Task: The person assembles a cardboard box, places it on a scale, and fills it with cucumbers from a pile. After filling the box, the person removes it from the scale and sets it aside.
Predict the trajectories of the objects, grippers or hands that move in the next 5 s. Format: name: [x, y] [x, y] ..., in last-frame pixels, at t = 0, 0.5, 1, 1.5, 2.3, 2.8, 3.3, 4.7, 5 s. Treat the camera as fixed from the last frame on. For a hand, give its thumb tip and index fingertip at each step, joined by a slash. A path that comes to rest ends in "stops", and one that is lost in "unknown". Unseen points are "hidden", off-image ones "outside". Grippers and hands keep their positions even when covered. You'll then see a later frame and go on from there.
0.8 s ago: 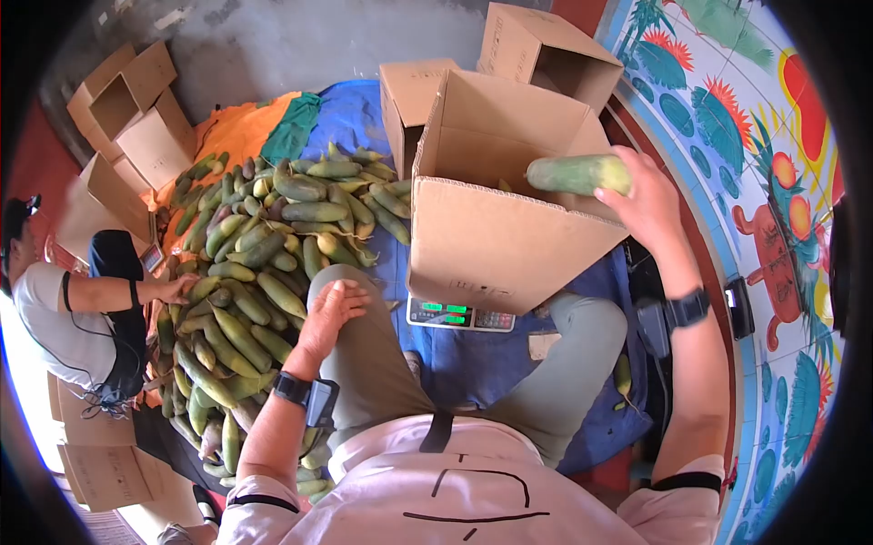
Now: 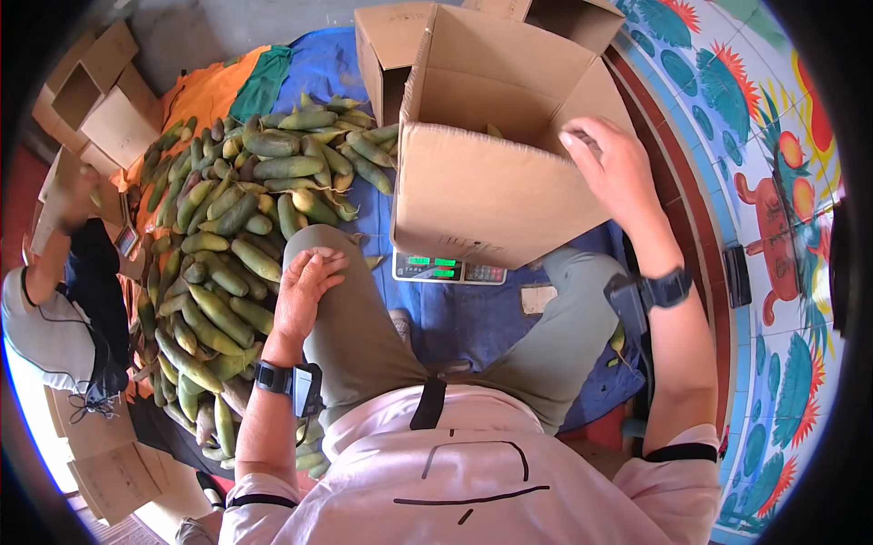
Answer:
small yellow-green cucumber: hidden hidden hidden [341, 259] [341, 259] [348, 254] [295, 199] hidden hidden
left hand: [315, 255]/[331, 253] [332, 249]/[345, 249] [312, 248]/[325, 243] [299, 304]/[304, 307] [341, 284]/[337, 266] [350, 292]/[339, 290] [273, 254]/[277, 254] [372, 209]/[353, 184] [369, 212]/[350, 186]
right hand: [570, 138]/[573, 132] [649, 211]/[657, 194] [587, 230]/[597, 219] [595, 232]/[603, 218] [600, 239]/[605, 226] [596, 236]/[600, 222] stops

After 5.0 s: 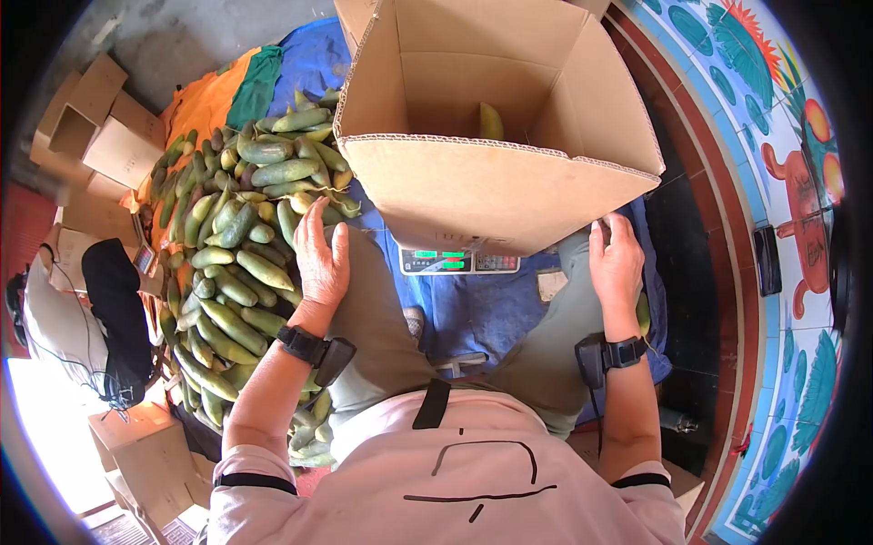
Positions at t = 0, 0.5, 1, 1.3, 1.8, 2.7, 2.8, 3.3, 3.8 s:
long light green cucumber: [265, 268] [265, 268] [265, 268] [265, 268] [260, 269] [220, 153] [261, 99] hidden hidden
left hand: [343, 226]/[322, 199] [337, 228]/[327, 202] [348, 233]/[331, 208] [279, 241]/[265, 227] [293, 280]/[275, 264] [224, 214]/[218, 181] [248, 186]/[249, 145] [376, 117]/[389, 76] [314, 222]/[298, 201]

